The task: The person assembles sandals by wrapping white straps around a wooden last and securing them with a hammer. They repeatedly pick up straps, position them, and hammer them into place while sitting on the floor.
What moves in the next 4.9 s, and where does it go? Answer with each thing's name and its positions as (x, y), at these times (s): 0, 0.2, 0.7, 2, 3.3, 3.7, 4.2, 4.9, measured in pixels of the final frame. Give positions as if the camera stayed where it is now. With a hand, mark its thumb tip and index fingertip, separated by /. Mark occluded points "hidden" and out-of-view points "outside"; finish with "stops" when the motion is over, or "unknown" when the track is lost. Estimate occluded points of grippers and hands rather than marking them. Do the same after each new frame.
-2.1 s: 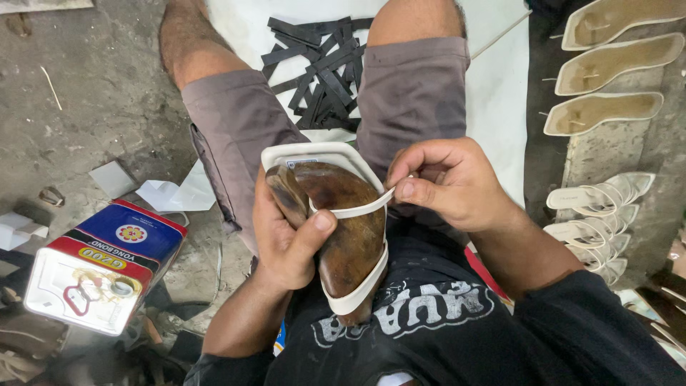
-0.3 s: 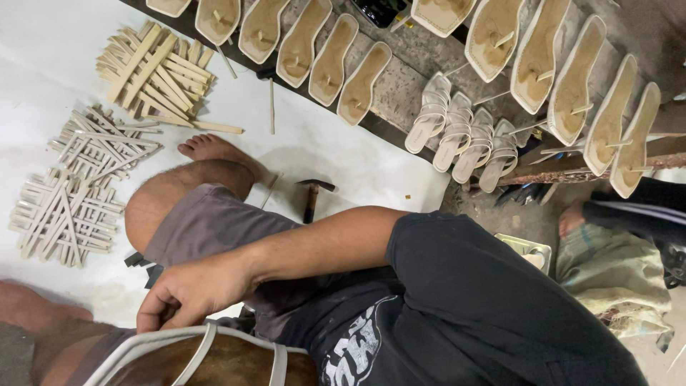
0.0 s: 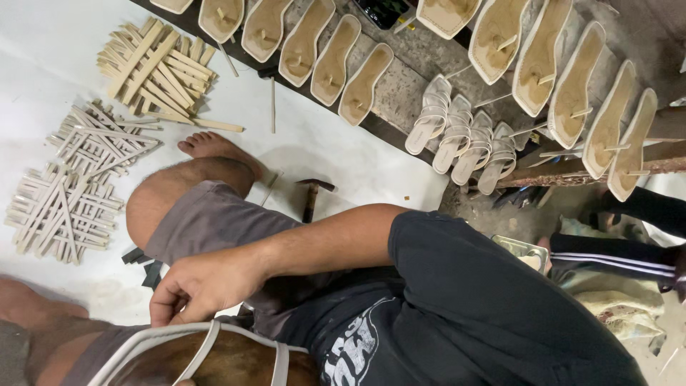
wooden shoe last: (220, 365) (220, 375) (236, 361) (180, 309) (209, 374) (227, 385) (303, 309) (315, 311)
white sandal sole with straps: (193, 335) (192, 347) (209, 366) (176, 303) (198, 370) outside (272, 308) (278, 308)
thin white strap: hidden hidden hidden (120, 169) (209, 328) (222, 376) (256, 328) (289, 293)
left hand: (185, 373)/(165, 355) (193, 360)/(174, 343) (193, 361)/(186, 338) (158, 319)/(175, 299) (198, 377)/(151, 354) outside/(188, 367) outside/(226, 371) outside
right hand: (173, 334)/(164, 338) (165, 337)/(163, 354) (169, 346)/(137, 330) (142, 159)/(140, 157) (207, 285)/(211, 281) (243, 333)/(250, 317) (277, 282)/(283, 267) (285, 284)/(286, 265)

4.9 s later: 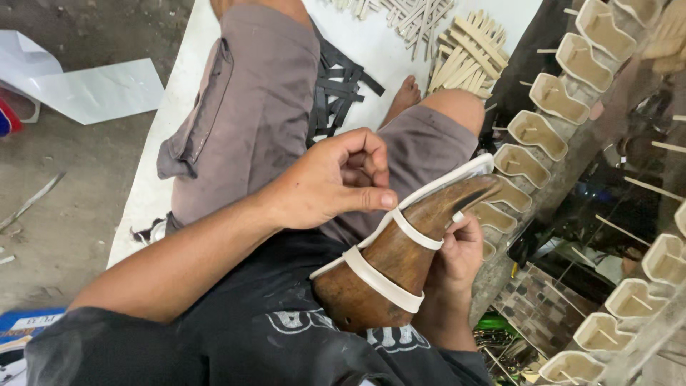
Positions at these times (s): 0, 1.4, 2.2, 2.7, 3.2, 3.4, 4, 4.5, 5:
wooden shoe last: (397, 259) (377, 187) (373, 200) (377, 174) (400, 57) (425, 41) (421, 46) (418, 54) (346, 112)
white sandal sole with straps: (391, 218) (382, 173) (381, 184) (395, 170) (406, 49) (423, 33) (420, 40) (419, 48) (359, 107)
thin white strap: (416, 233) (371, 201) (354, 215) (382, 163) (404, 47) (425, 44) (419, 49) (417, 58) (346, 110)
left hand: (395, 198)/(389, 171) (380, 214)/(374, 149) (384, 230)/(376, 161) (388, 170)/(366, 137) (414, 55)/(385, 48) (445, 56)/(406, 35) (435, 57)/(401, 42) (438, 68)/(400, 48) (338, 136)/(343, 90)
right hand: (448, 240)/(447, 231) (422, 215)/(415, 213) (399, 220)/(386, 206) (491, 169)/(484, 162) (448, 20)/(449, 22) outside outside outside outside

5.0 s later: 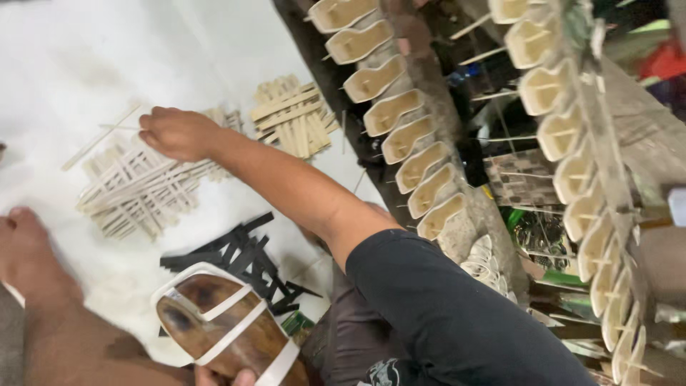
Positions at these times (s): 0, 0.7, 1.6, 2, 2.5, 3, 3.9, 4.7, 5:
wooden shoe last: (234, 335) (267, 381) (278, 363) (284, 365) outside (322, 337) (362, 331) (267, 318) (241, 314)
white sandal sole with straps: (238, 316) (241, 379) (276, 345) (289, 330) (293, 346) (304, 331) (342, 320) (269, 313) (264, 318)
thin white strap: (233, 333) (248, 362) (273, 356) (280, 355) outside (316, 339) (353, 308) (261, 289) (266, 280)
thin white strap: (126, 128) (273, 343) outside outside outside outside (360, 346) (247, 315) (250, 306)
left hand: (249, 366)/(214, 320) outside/(257, 344) outside/(260, 342) outside/(265, 343) outside/(283, 358) (336, 369)/(286, 331) (328, 353)/(327, 338) (253, 360)/(207, 331) outside/(179, 377)
right hand: (146, 140)/(151, 135) (300, 318)/(298, 308) (332, 338)/(328, 329) (335, 336)/(327, 328) (342, 347)/(335, 341) (342, 293)/(300, 267) (378, 240)/(343, 256) (306, 246)/(307, 230) (293, 251)/(296, 234)

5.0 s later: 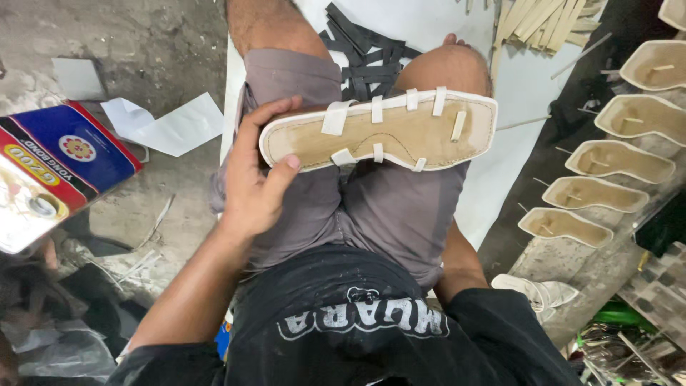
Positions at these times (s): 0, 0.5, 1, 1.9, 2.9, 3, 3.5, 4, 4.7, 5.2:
wooden shoe last: (364, 109) (342, 126) (336, 133) (336, 128) (336, 125) (348, 125) (359, 121) (360, 131) (360, 143) (340, 145)
white sandal sole with straps: (377, 133) (362, 152) (354, 158) (363, 156) (359, 153) (365, 152) (374, 143) (375, 146) (369, 153) (342, 162)
thin white strap: (412, 100) (400, 124) (399, 126) (398, 130) (400, 129) (403, 125) (415, 116) (418, 120) (392, 129) (347, 133)
thin white strap: (377, 109) (367, 130) (360, 136) (371, 133) (371, 131) (373, 129) (382, 119) (386, 122) (360, 129) (333, 132)
wooden-handled hammer: hidden (555, 152) (435, 241) (377, 210) (389, 177) (416, 195) (602, 326) (444, 229) (577, 191) (396, 165)
left hand: (297, 154)/(282, 108) (293, 139)/(282, 114) (295, 144)/(286, 123) (303, 137)/(296, 116) (300, 136)/(292, 115) (300, 133)/(294, 112) (302, 126)/(297, 104) (302, 120)/(297, 105) (281, 126)/(290, 110) (313, 145)/(293, 102)
right hand: (402, 150)/(418, 139) (561, 179)/(534, 167) (440, 246)/(424, 223) (404, 243)/(407, 233) (427, 206)/(417, 210) (425, 233)/(418, 220) (545, 288)/(509, 234) (454, 259)/(446, 259) (558, 201)/(529, 201) (445, 187)/(455, 184)

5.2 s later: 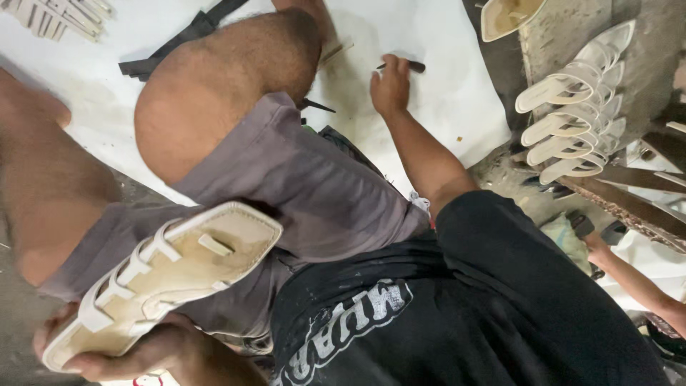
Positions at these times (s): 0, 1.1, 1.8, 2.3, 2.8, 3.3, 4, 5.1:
wooden shoe last: (145, 279) (156, 209) (125, 235) (141, 218) (136, 243) (131, 272) (290, 313) (269, 265)
white sandal sole with straps: (166, 284) (64, 385) outside outside outside hidden outside (611, 48)
thin white strap: (139, 263) (158, 222) (145, 233) (135, 241) (74, 283) (3, 332) (100, 365) hidden
thin white strap: (120, 287) (139, 244) (118, 276) (119, 259) (105, 291) (89, 325) (167, 376) hidden
black strip: (403, 64) (302, 131) (121, 307) (146, 280) (157, 315) hidden hidden hidden
left hand: (85, 355)/(44, 333) (83, 319)/(54, 292) (111, 301)/(51, 303) (100, 299)/(36, 302) (207, 326)/(106, 299) outside outside/(93, 329) (27, 180)/(16, 169)
right hand: (375, 74)/(382, 60) (323, 167)/(321, 142) (130, 312)/(85, 303) (198, 252)/(154, 219) (228, 272)/(195, 216) (217, 356)/(171, 310) (267, 352)/(238, 321) (512, 77)/(521, 67)

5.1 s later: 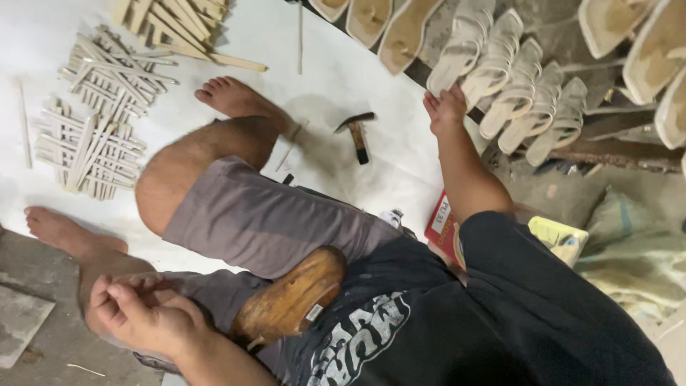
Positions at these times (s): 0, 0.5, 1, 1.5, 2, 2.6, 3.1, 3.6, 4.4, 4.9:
wooden shoe last: (292, 298) (292, 298) (292, 298) (292, 298) (280, 307) (219, 284) (264, 305) (241, 309) (203, 245) (199, 244)
white sandal sole with toe strap: hidden hidden hidden (91, 311) (80, 379) (190, 337) (213, 337) (189, 324) (169, 223) (171, 220)
wide cream strap: (220, 58) (220, 58) (220, 58) (220, 58) hidden hidden hidden hidden hidden (265, 67)
left hand: (114, 287)/(108, 283) (112, 318)/(94, 311) (123, 320)/(108, 315) (182, 313)/(70, 358) outside/(95, 335) (153, 368)/(175, 291) (173, 351)/(228, 292) (214, 383)/(224, 295) (169, 261)/(195, 242) (165, 263)/(190, 240)
right hand: (444, 88)/(450, 77) (275, 6)/outside outside (223, 266)/(216, 253) (329, 325)/(284, 318) (261, 335)/(235, 303) (175, 284)/(160, 274) (153, 292)/(137, 269) unknown

